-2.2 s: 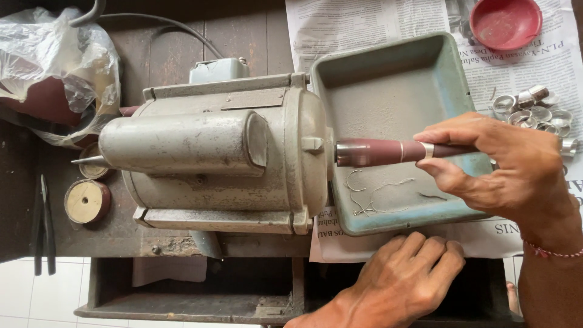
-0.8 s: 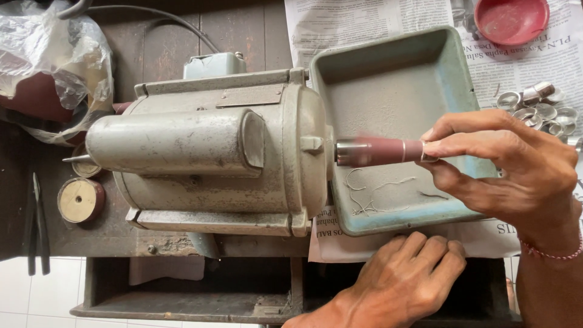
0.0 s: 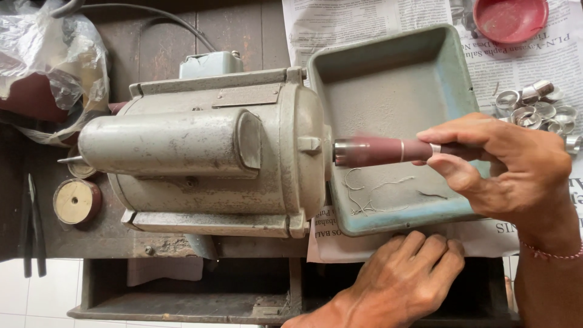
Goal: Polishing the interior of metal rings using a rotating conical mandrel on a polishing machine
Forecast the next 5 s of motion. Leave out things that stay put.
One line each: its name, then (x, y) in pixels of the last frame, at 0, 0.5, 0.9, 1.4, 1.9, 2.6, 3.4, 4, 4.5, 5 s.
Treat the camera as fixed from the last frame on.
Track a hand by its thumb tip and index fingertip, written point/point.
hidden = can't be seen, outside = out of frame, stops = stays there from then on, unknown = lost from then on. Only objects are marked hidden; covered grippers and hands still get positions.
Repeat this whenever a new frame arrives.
right hand: (432, 156)/(430, 136) (434, 157)/(434, 140) (422, 162)/(429, 137) (417, 158)/(434, 136) (417, 162)/(425, 137) (434, 157)/(433, 136) (428, 155)/(432, 137) (437, 166)/(447, 134) (434, 152)/(433, 141) (430, 162)/(435, 134)

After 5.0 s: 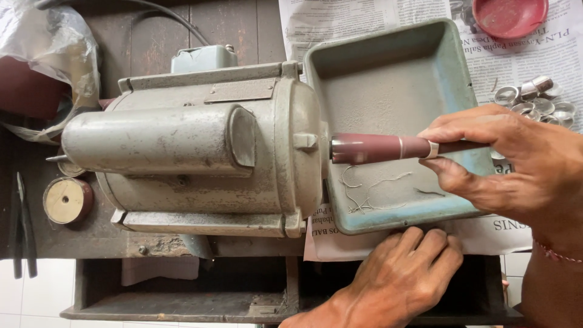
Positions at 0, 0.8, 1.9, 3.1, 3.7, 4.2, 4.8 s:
right hand: (429, 159)/(435, 130) (427, 154)/(430, 132) (432, 152)/(432, 134) (428, 158)/(432, 135) (424, 159)/(431, 134) (434, 148)/(430, 139) (431, 151)/(434, 134)

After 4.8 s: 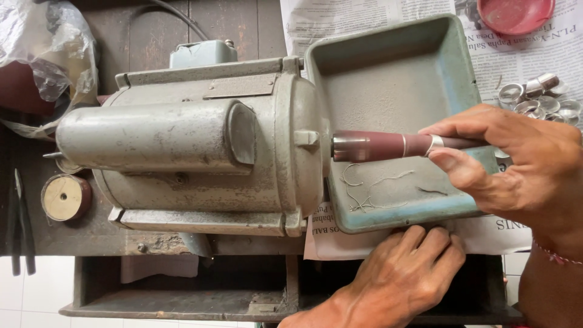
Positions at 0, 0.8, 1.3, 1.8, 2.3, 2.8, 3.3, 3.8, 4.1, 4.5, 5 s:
silver metal ring: (436, 144) (436, 150) (443, 149) (438, 149) (437, 149) (443, 147) (488, 139) (553, 118) (542, 127) (500, 140) (458, 150)
right hand: (435, 149)/(438, 131) (442, 165)/(444, 130) (440, 159)/(446, 139) (439, 162)/(442, 133) (432, 160)/(442, 133) (437, 154)/(445, 128) (488, 138)/(488, 135) (557, 119)/(543, 107) (536, 143)/(546, 103) (475, 161)/(512, 125) (452, 156)/(465, 137)

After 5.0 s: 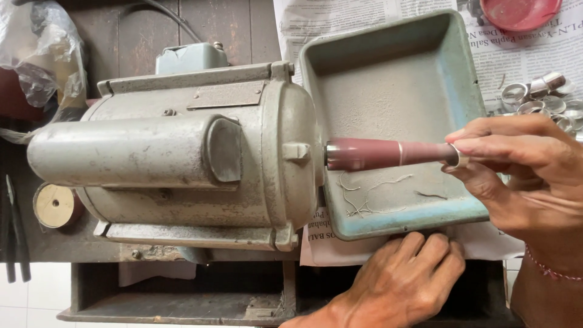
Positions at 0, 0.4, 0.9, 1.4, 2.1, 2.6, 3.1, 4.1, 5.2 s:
silver metal ring: (458, 157) (462, 159) (449, 154) (451, 160) (452, 159) outside (533, 187) (521, 179) (464, 155)
left hand: (448, 250)/(455, 246) (449, 249)/(454, 247) (450, 256)/(455, 248) (451, 260)/(457, 250) (452, 262)/(457, 251) (462, 261)/(457, 252) (454, 262)/(457, 253) stops
right hand: (451, 163)/(465, 144) (453, 168)/(469, 145) (446, 150)/(457, 149) (436, 164)/(459, 145) (444, 173)/(453, 145) outside (509, 187)/(554, 173) (503, 183)/(544, 171) (460, 162)/(476, 147)

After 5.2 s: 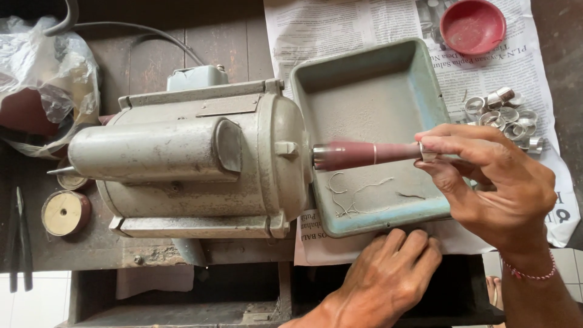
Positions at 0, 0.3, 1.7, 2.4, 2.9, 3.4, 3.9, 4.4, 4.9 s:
right hand: (424, 158)/(434, 144) (419, 156)/(435, 143) (422, 150)/(434, 143) (416, 157)/(430, 148) (415, 163)/(436, 138) (420, 166)/(440, 129) (420, 163)/(434, 130) (420, 156)/(425, 139) (425, 146)/(415, 144)

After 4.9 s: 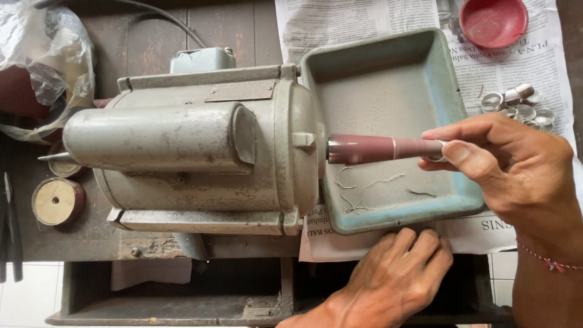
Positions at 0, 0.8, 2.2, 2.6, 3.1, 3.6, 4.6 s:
silver metal ring: (437, 151) (440, 151) (523, 178) (468, 205) (452, 219) (439, 208) (492, 161)
left hand: (437, 252)/(444, 246) (436, 254)/(441, 248) (453, 255)/(456, 244) (446, 254)/(443, 226) (437, 250)/(436, 229) (426, 246)/(424, 221) (433, 244)/(439, 231)
right hand: (446, 141)/(434, 139) (447, 156)/(440, 138) (505, 184)/(524, 162) (459, 210)/(486, 191) (451, 221)/(465, 199) (438, 224)/(451, 197) (475, 174)/(506, 157)

